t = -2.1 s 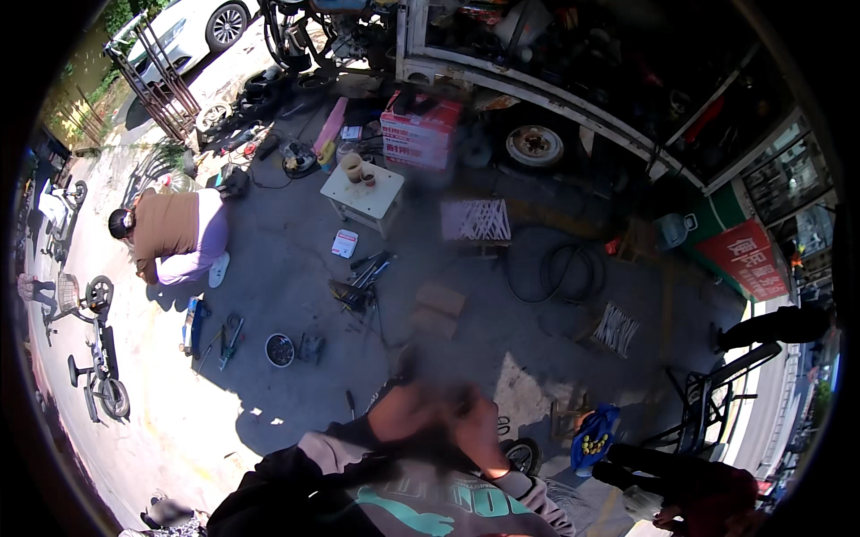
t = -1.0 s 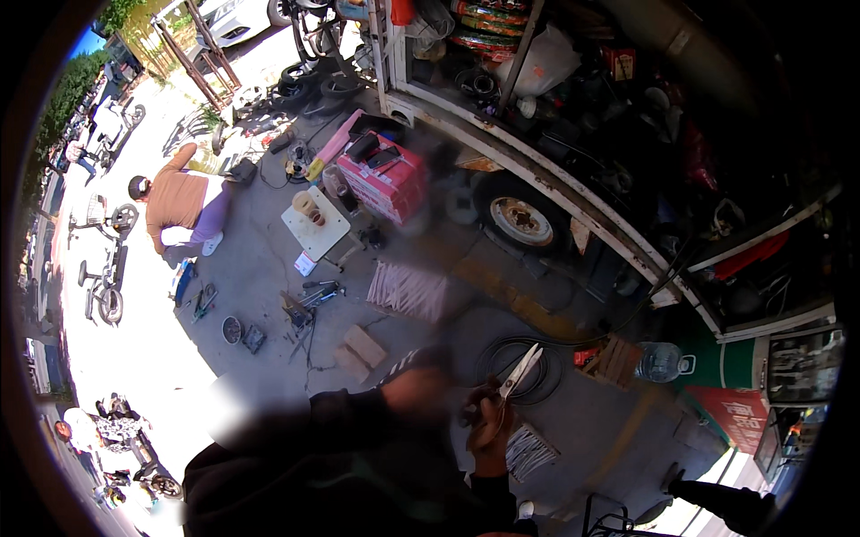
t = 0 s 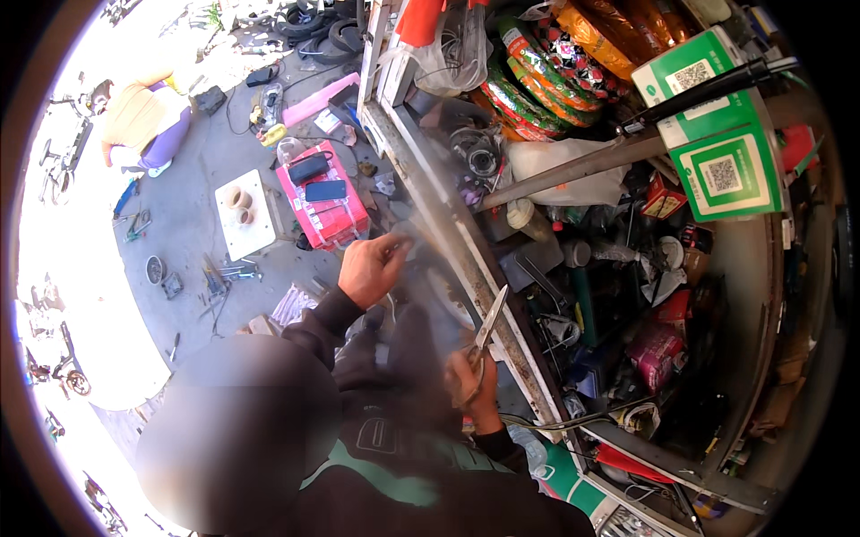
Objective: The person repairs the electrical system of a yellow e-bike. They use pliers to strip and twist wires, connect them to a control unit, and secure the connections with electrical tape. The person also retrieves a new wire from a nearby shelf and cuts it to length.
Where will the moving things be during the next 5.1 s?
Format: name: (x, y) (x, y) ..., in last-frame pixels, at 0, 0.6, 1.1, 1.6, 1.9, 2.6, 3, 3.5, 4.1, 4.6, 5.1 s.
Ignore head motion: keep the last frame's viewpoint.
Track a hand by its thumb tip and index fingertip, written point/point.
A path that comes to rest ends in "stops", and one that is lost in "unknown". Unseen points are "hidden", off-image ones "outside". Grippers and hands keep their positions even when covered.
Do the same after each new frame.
large metal scissors: (480, 342) (507, 185) (473, 132) (495, 120) (465, 104) (465, 100) (456, 104) (468, 170) (455, 152) stops
thin black wire piece: hidden hidden (422, 95) (410, 126) (412, 142) (428, 119) (423, 122) (416, 114) (415, 118) (406, 123) (406, 125)
left hand: (403, 247)/(405, 241) (451, 90)/(444, 88) (402, 101)/(406, 108) (368, 151)/(384, 162) (375, 185)/(393, 197) (331, 218)/(351, 218) (426, 135)/(417, 127) (411, 130)/(410, 139) (413, 129)/(415, 144) (401, 132)/(395, 143) (401, 132)/(394, 140)
right hand: (454, 358)/(456, 353) (491, 206)/(485, 200) (468, 139)/(456, 148) (472, 124)/(475, 124) (443, 107)/(447, 108) (437, 108)/(445, 101) (429, 115)/(437, 111) (457, 175)/(447, 167) (447, 159)/(439, 165) (445, 159)/(443, 160) (443, 157)/(441, 154)

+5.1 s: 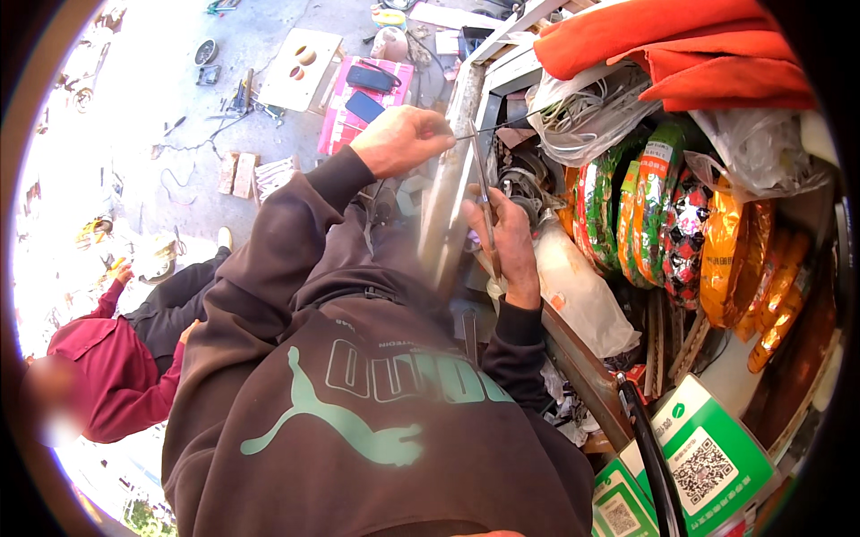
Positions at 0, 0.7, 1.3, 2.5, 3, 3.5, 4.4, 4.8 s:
large metal scissors: (485, 199) (487, 198) (427, 184) (257, 218) (232, 249) (248, 239) (197, 301) (170, 311)
thin black wire piece: (464, 137) (451, 146) hidden (199, 242) (187, 271) (175, 303) (209, 340) (186, 339)
short red wire with connector: hidden hidden hidden (181, 277) (181, 297) (187, 338) hidden hidden
left hand: (450, 141)/(439, 139) (443, 148)/(436, 145) (341, 168)/(354, 170) (162, 247)/(168, 243) (159, 273)/(163, 270) (165, 328)/(169, 325) (208, 354)/(208, 349) (190, 346)/(194, 343)
right hand: (465, 204)/(472, 193) (469, 203)/(477, 207) (404, 187)/(402, 174) (248, 240)/(249, 229) (227, 272)/(229, 257) (245, 260)/(248, 249) (208, 334)/(205, 307) (179, 339)/(177, 321)

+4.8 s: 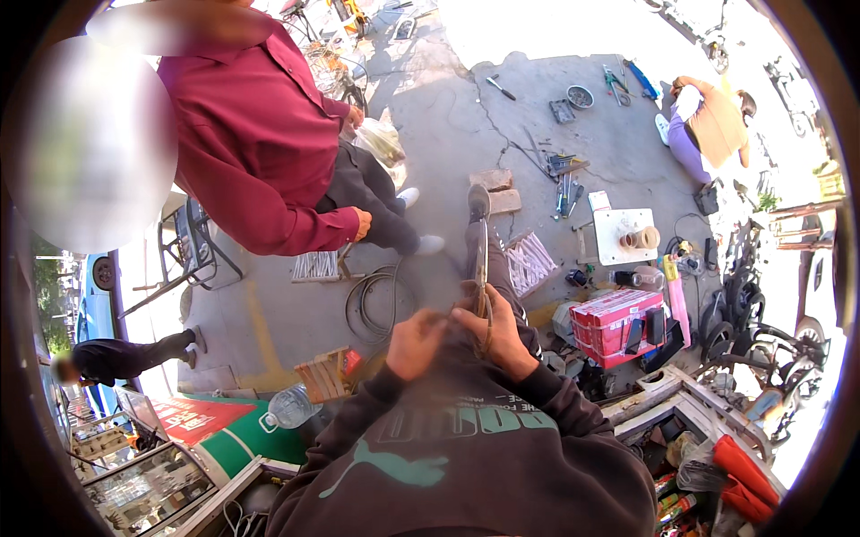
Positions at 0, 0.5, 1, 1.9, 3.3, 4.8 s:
large metal scissors: (482, 285) (542, 142) (522, 50) outside hidden hidden
thin black wire piece: (450, 313) (510, 143) (501, 43) outside hidden hidden
left hand: (443, 322)/(443, 320) (503, 161)/(500, 165) (498, 58)/(497, 64) outside outside outside
right hand: (458, 313)/(462, 289) (518, 143)/(526, 141) (505, 56)/(510, 54) outside outside outside

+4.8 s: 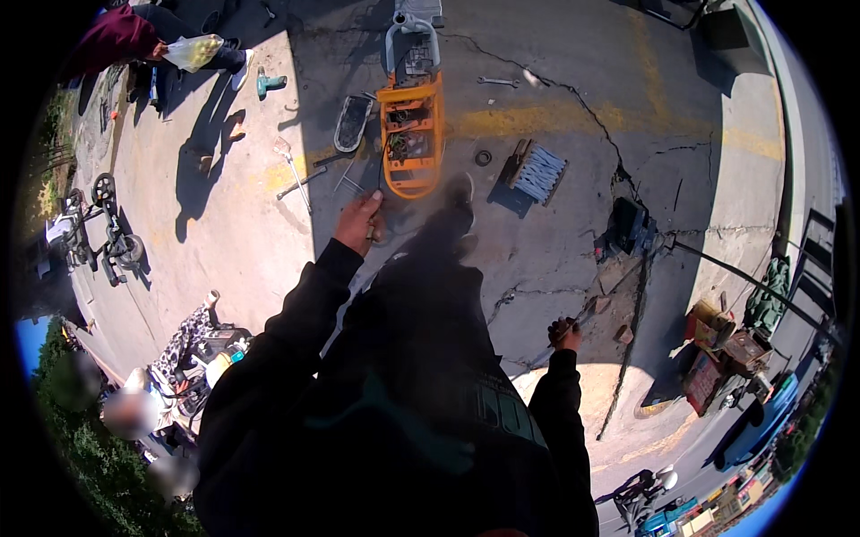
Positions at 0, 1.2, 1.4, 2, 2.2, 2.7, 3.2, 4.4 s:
large metal scissors: hidden (502, 36) (516, 68) (470, 78) (460, 77) (457, 82) (480, 95) (491, 120)
thin black wire piece: hidden hidden (495, 93) (467, 126) stops
left hand: (377, 194)/(385, 199) (494, 97)/(500, 97) (512, 123)/(517, 128) (489, 140)/(485, 142) (490, 139)/(480, 138) (531, 150)/(528, 155) (502, 144)/(497, 148) (479, 116)/(467, 104)
right hand: (559, 317)/(565, 317) (509, 66)/(512, 68) (528, 89)/(534, 86) (489, 86)/(484, 80) (479, 81)/(475, 75) (474, 84)/(469, 77) (496, 93)/(493, 88) (475, 97)/(459, 102)

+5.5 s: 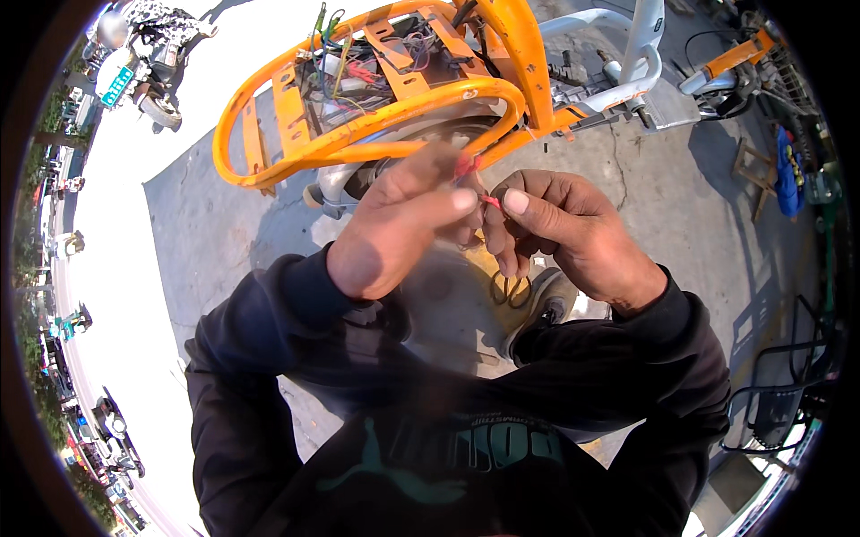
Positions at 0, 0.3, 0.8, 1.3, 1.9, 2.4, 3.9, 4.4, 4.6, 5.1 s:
short red wire with connector: (476, 181) (467, 214) (479, 224) (481, 207) (479, 216) (461, 266) (463, 338) (447, 288) (457, 285) (465, 260)
left hand: (464, 197)/(481, 166) (454, 230)/(463, 228) (470, 233)/(467, 225) (457, 224)/(465, 210) (469, 233)/(475, 231) (470, 286)/(467, 274) (456, 354)/(446, 347) (456, 311)/(452, 313) (470, 311)/(462, 310) (477, 280)/(475, 275)
right hand: (514, 187)/(501, 227) (504, 202)/(498, 222) (503, 218)/(504, 217) (495, 218)/(487, 222) (495, 223)/(496, 223) (512, 298)/(503, 278) (497, 370)/(521, 350) (535, 321)/(511, 299) (520, 306)/(508, 284) (517, 267)/(505, 276)

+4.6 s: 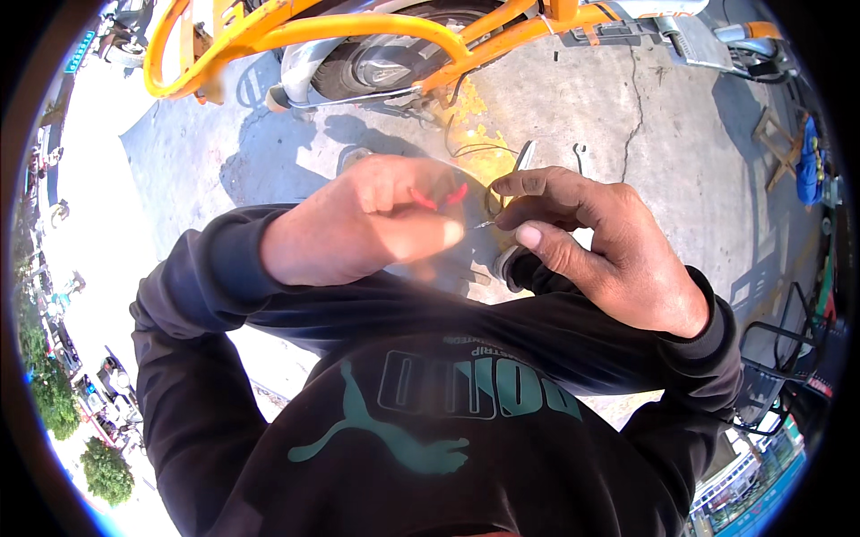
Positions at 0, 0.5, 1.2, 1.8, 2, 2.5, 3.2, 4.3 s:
short red wire with connector: (443, 200) (455, 165) (430, 52) (427, 52) (411, 48) (450, 118) (417, 48) (418, 57)
left hand: (459, 236)/(449, 234) (471, 195)/(468, 187) (474, 74)/(476, 52) (478, 74)/(480, 63) (470, 77)/(467, 71) (465, 146)/(455, 133) (452, 84)/(449, 71) (442, 97)/(445, 79)
right hand: (528, 234)/(512, 202) (530, 180)/(512, 191) (518, 64)/(503, 89) (518, 70)/(506, 102) (510, 98)/(520, 95) (515, 128)/(516, 139) (499, 88)/(514, 74) (495, 74)/(507, 68)

